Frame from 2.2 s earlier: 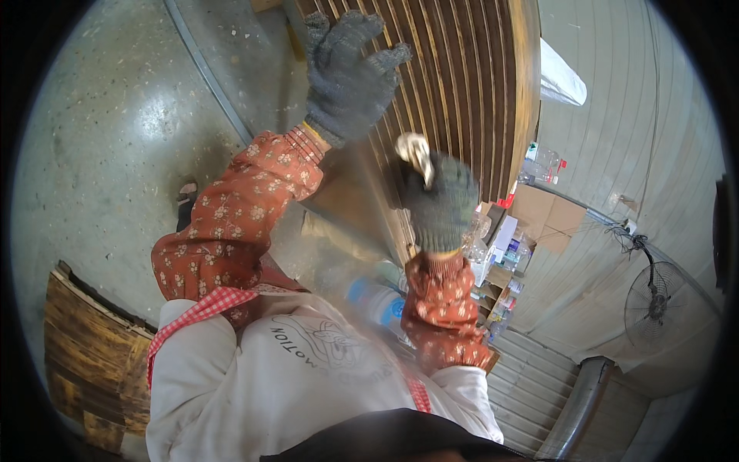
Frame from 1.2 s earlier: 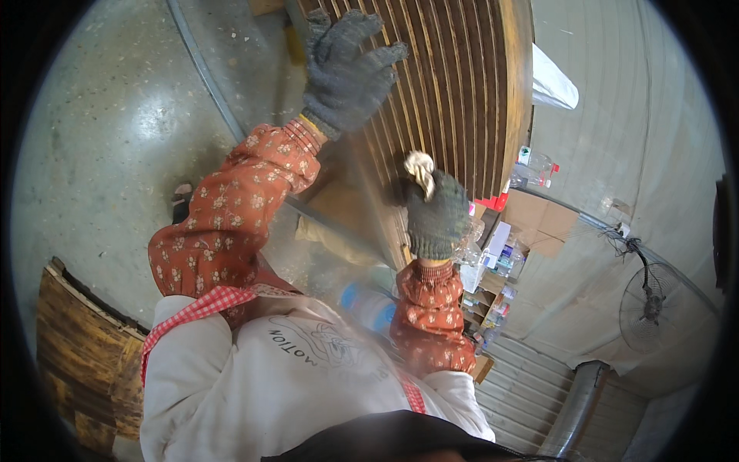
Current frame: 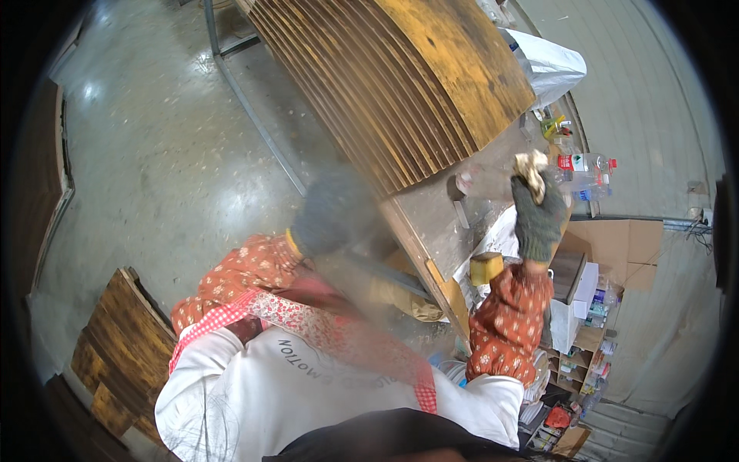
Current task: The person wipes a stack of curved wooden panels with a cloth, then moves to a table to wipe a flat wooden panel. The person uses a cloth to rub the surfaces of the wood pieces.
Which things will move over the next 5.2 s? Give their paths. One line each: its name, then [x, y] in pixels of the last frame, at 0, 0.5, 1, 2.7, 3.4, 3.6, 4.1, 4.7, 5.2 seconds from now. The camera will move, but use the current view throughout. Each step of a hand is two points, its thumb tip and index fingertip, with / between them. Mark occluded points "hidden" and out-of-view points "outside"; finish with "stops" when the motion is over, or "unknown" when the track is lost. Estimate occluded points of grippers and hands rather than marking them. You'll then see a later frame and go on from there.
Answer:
stained cream cloth: [531, 171] [454, 236] [419, 242] [389, 188] [410, 167] [362, 101] [395, 141] [404, 166] [394, 148]
small clear plastic bottle with white cap: [490, 182] [398, 257] [345, 240] outside outside outside outside outside [506, 0]
left hand: [363, 218]/[369, 192] [408, 280]/[404, 239] [335, 263]/[328, 220] [468, 0]/[496, 1] [487, 12]/[507, 17] [492, 4]/[512, 11] [496, 2]/[513, 11] [492, 6]/[511, 13] [487, 15]/[505, 20]
right hand: [516, 182]/[534, 167] [440, 259]/[454, 234] [426, 237]/[420, 222] [378, 187]/[403, 196] [393, 170]/[415, 170] [376, 133]/[398, 132] [394, 183]/[411, 176] [395, 151]/[410, 172] [398, 149]/[410, 165]

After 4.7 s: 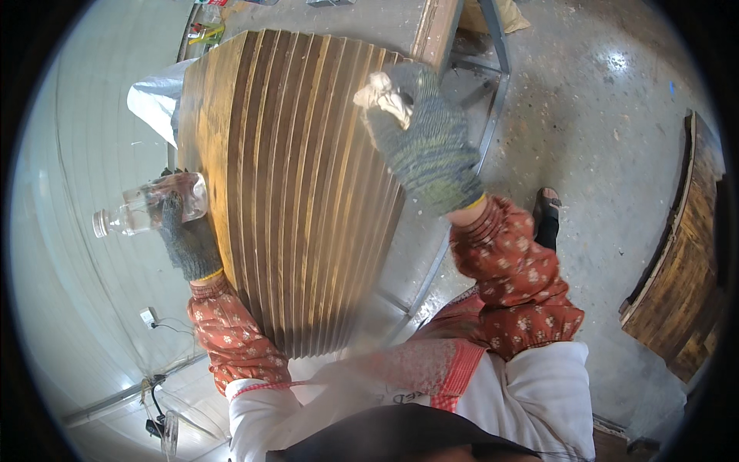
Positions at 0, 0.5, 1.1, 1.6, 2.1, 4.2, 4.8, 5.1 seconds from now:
stained cream cloth: [385, 98] [375, 126] [366, 119] [429, 105] [375, 116] [447, 119] [481, 51] [357, 158]
right hand: [376, 122]/[385, 87] [372, 121]/[376, 93] [394, 121]/[365, 87] [390, 178]/[344, 139] [433, 125]/[382, 128] [412, 106]/[369, 89] [378, 88]/[357, 57] [372, 148]/[353, 132]

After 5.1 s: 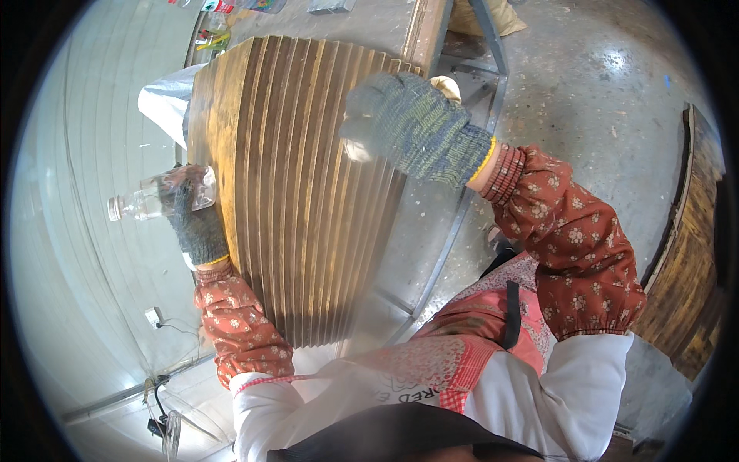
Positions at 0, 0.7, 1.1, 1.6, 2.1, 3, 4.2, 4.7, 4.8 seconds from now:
stained cream cloth: [358, 149] [364, 119] [420, 67] [370, 124] [370, 68] [405, 27] [500, 136] [487, 201] [504, 199]
small clear plastic bottle with white cap: [164, 195] [165, 195] [166, 195] [169, 193] [167, 193] [168, 191] [365, 243] [455, 242] [455, 229]
left hand: [187, 184]/[181, 170] [188, 184]/[184, 173] [190, 183]/[182, 175] [193, 183]/[175, 167] [192, 179]/[184, 172] [198, 177]/[179, 165] [400, 263]/[350, 223] [489, 256]/[442, 211] [490, 253]/[455, 213]
right hand: [372, 140]/[354, 125] [377, 110]/[351, 83] [402, 31]/outside [365, 105]/[381, 82] [359, 95]/[367, 71] [399, 21]/[407, 6] [465, 84]/[436, 78] [480, 212]/[444, 172] [502, 218]/[468, 174]

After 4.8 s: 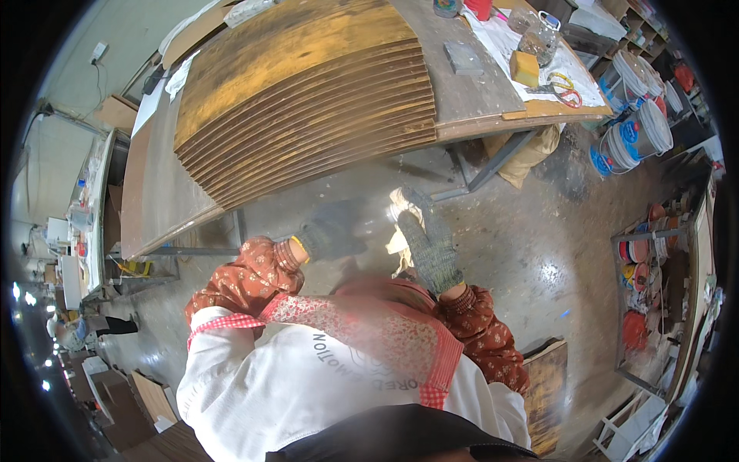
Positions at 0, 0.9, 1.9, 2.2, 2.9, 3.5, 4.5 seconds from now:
stained cream cloth: [403, 225] [534, 77] [489, 63] [449, 100] [458, 98] [301, 142] [290, 123]
small clear plastic bottle with white cap: [358, 217] [508, 86] [521, 33] [488, 60] hidden hidden hidden
left hand: [361, 247]/[366, 210] [519, 108]/[514, 79] [186, 120]/[184, 108] [234, 73]/[240, 55] [211, 78]/[220, 60] [325, 39]/[340, 26] [322, 44]/[339, 33]
right hand: [394, 231]/[401, 200] [519, 80]/[533, 58] [482, 51]/[511, 40] [443, 88]/[476, 74] [450, 95]/[468, 95] [294, 150]/[309, 136] [290, 145]/[307, 119]

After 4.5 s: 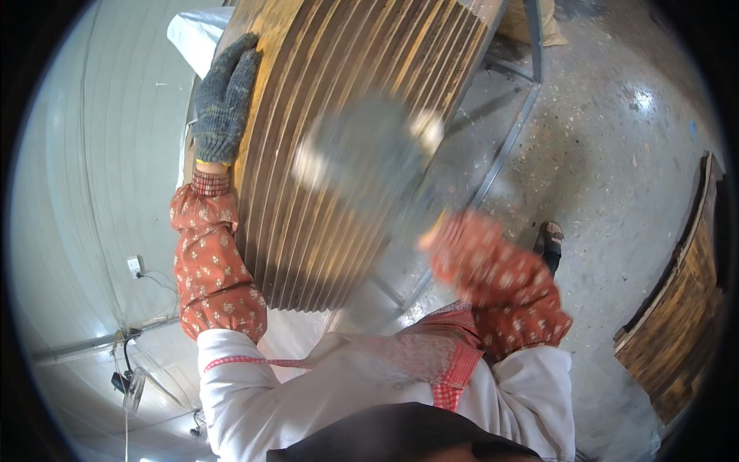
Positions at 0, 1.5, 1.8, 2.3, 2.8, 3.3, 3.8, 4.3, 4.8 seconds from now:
stained cream cloth: [309, 165] [457, 16] [385, 171] outside outside [269, 207] [253, 253] [284, 183] [384, 12]
left hand: [253, 65]/[256, 43] [244, 62]/[245, 44] [249, 63]/[250, 43] [226, 164]/[220, 141] [260, 290]/[239, 268] [247, 266]/[231, 251] [243, 265]/[236, 245] [251, 260]/[233, 246] [231, 258]/[234, 239]
right hand: [338, 187]/[321, 140] [452, 38]/[473, 5] [384, 181]/[376, 158] outside outside [283, 224]/[245, 231] [267, 272]/[232, 259] [286, 204]/[262, 171] [385, 20]/outside

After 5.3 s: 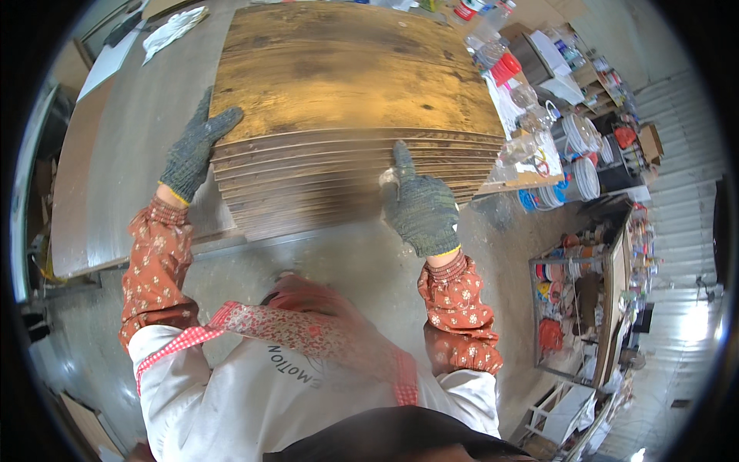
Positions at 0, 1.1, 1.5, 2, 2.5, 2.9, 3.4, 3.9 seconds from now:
stained cream cloth: [389, 187] [324, 229] [318, 263] hidden hidden hidden hidden [519, 212]
left hand: [236, 110]/[223, 93] [374, 131]/[403, 127] [373, 105]/[388, 98] [356, 131]/[378, 121] [358, 127]/[384, 114] [367, 123]/[385, 102] [401, 139]/[417, 107] [449, 157]/[456, 130]
right hand: [396, 185]/[406, 145] [347, 272]/[353, 256] [329, 260]/[340, 239] [330, 266]/[341, 247] [363, 275]/[374, 260] [437, 265]/[440, 249] [458, 248]/[459, 234] [549, 183]/[554, 174]

